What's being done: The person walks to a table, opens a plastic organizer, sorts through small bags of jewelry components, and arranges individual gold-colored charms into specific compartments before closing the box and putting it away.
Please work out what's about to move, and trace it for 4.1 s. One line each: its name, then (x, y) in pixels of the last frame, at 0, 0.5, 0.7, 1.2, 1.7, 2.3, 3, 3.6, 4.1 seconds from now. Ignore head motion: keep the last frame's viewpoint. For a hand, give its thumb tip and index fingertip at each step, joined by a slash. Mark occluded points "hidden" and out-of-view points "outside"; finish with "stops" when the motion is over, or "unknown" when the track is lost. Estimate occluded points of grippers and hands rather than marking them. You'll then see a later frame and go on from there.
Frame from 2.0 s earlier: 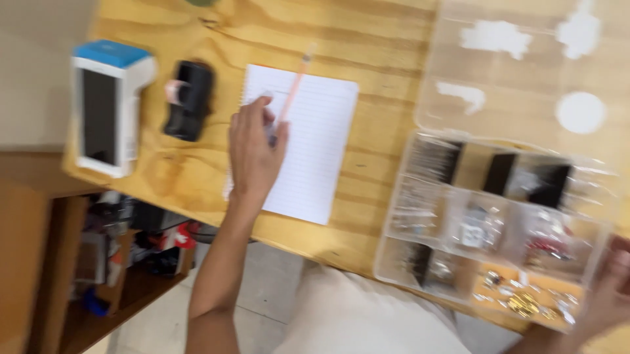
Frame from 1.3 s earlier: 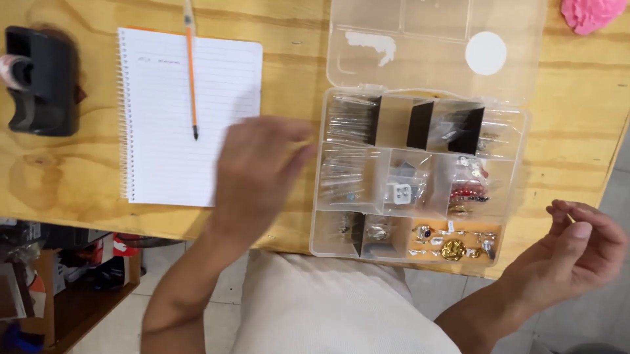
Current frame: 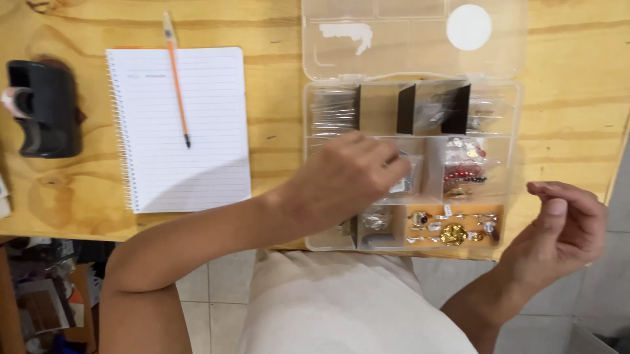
bunch of small clear bags with earring cards: (404, 179) (417, 168) (425, 162) (335, 218) (350, 195) (377, 183) (402, 172) stops
left hand: (380, 158)/(394, 165) (387, 181)/(409, 172) (416, 174)/(421, 139) (324, 226)/(325, 190) (343, 203)/(344, 175) (371, 178)/(414, 162) (354, 240)/(350, 235) (424, 261)/(420, 251) (444, 207)/(459, 200)
right hand: (560, 197)/(557, 191) (565, 213)/(560, 206) (562, 220)/(553, 209) (438, 167)/(410, 157) (445, 169)/(423, 150) (570, 223)/(583, 207) (530, 219)/(536, 220) (482, 206)/(491, 206) (470, 209)/(478, 207)

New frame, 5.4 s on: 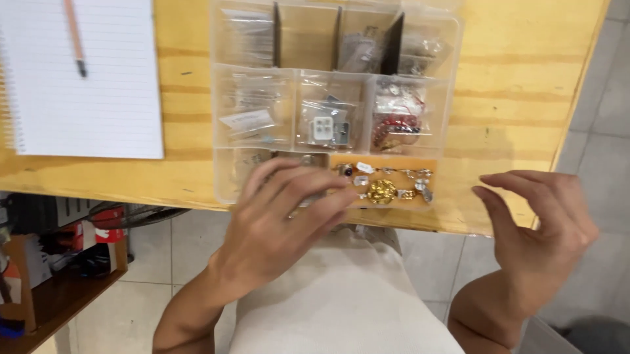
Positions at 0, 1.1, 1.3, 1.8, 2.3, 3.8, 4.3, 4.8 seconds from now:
small silver ring with white tag: hidden hidden hidden (418, 183) (435, 187) (439, 186) (432, 192) (430, 191)
left hand: (348, 205)/(350, 196) (357, 203)/(371, 199) (360, 196)/(374, 194) (374, 193)/(385, 192) (414, 166)/(408, 184) (417, 203)/(416, 186) stops
right hand: (473, 175)/(487, 179) (433, 179)/(439, 179) (430, 179)/(439, 175) (466, 176)/(472, 182) (435, 177)/(437, 183) (454, 177)/(457, 181) (453, 175)/(447, 188) (442, 180)/(445, 185)

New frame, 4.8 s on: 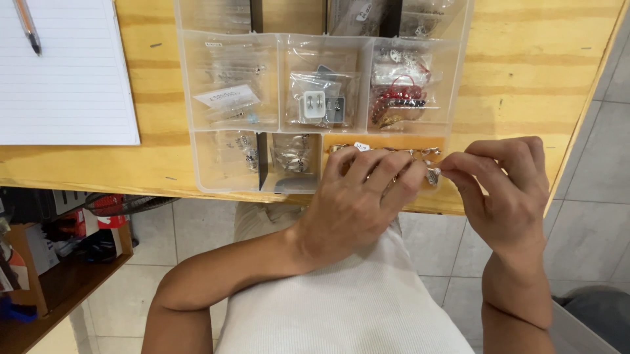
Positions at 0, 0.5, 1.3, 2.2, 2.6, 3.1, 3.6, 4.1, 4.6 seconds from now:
left hand: (418, 179)/(422, 164) (443, 179)/(415, 158) (427, 155)/(421, 165) (356, 182)/(355, 161) (337, 185)/(334, 173) (333, 173)/(334, 182) (329, 186)/(317, 185) (322, 177)/(321, 182) (298, 198)/(307, 202)
right hand: (447, 157)/(450, 162) (443, 154)/(446, 159) (459, 173)/(462, 174) (418, 194)/(448, 165) (405, 192)/(433, 163) (403, 194)/(442, 165) (349, 185)/(351, 183) (348, 180)/(346, 182) (346, 176)/(339, 184)

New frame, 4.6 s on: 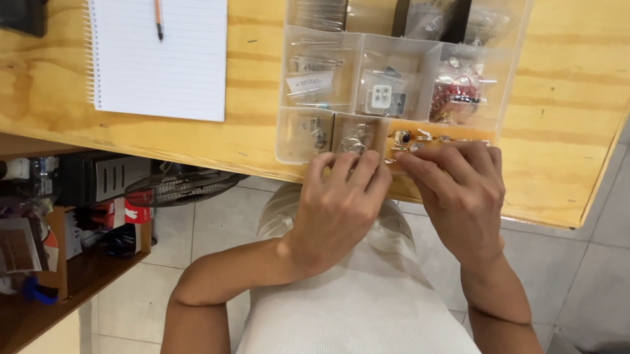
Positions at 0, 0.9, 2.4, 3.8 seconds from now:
left hand: (372, 162)/(376, 169) (370, 167)/(379, 165) (365, 178)/(383, 165) (378, 160)/(381, 156)
right hand: (408, 154)/(402, 159) (406, 153)/(410, 156) (395, 162)/(400, 157) (417, 159)/(417, 157)

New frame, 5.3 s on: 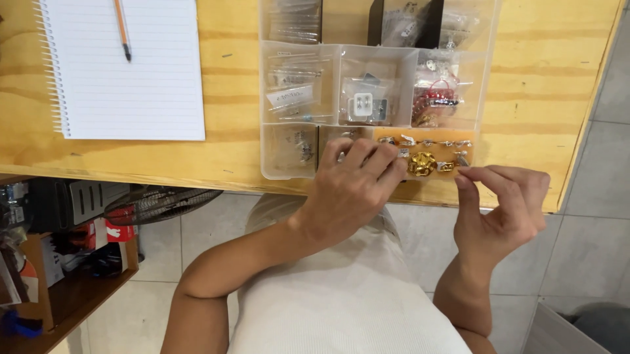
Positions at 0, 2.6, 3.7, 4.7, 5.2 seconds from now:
clear plastic organizer box with hinged lid: (374, 87) (399, 109) (419, 107) (391, 88) (406, 73)
left hand: (392, 153)/(394, 163) outside outside (356, 146)/(341, 89) (302, 184)/(258, 132)
right hand: (460, 164)/(466, 171) outside outside (447, 153)/(462, 82) (481, 110)/(466, 102)

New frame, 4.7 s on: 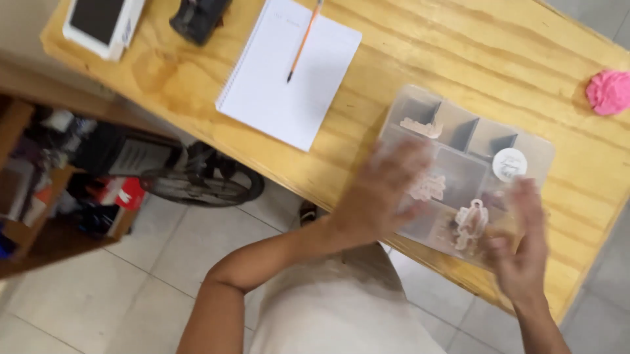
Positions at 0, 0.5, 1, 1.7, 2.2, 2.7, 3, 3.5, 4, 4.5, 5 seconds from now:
clear plastic organizer box with hinged lid: (461, 179) (462, 179) (264, 286) (73, 300) outside outside stops
left hand: (423, 207)/(426, 167) (380, 216)/(355, 171) outside/(227, 325) outside outside outside outside outside outside outside outside
right hand: (481, 242)/(505, 196) (503, 231)/(492, 220) (348, 260)/(329, 220) (108, 265)/(114, 256) outside outside outside outside outside outside outside

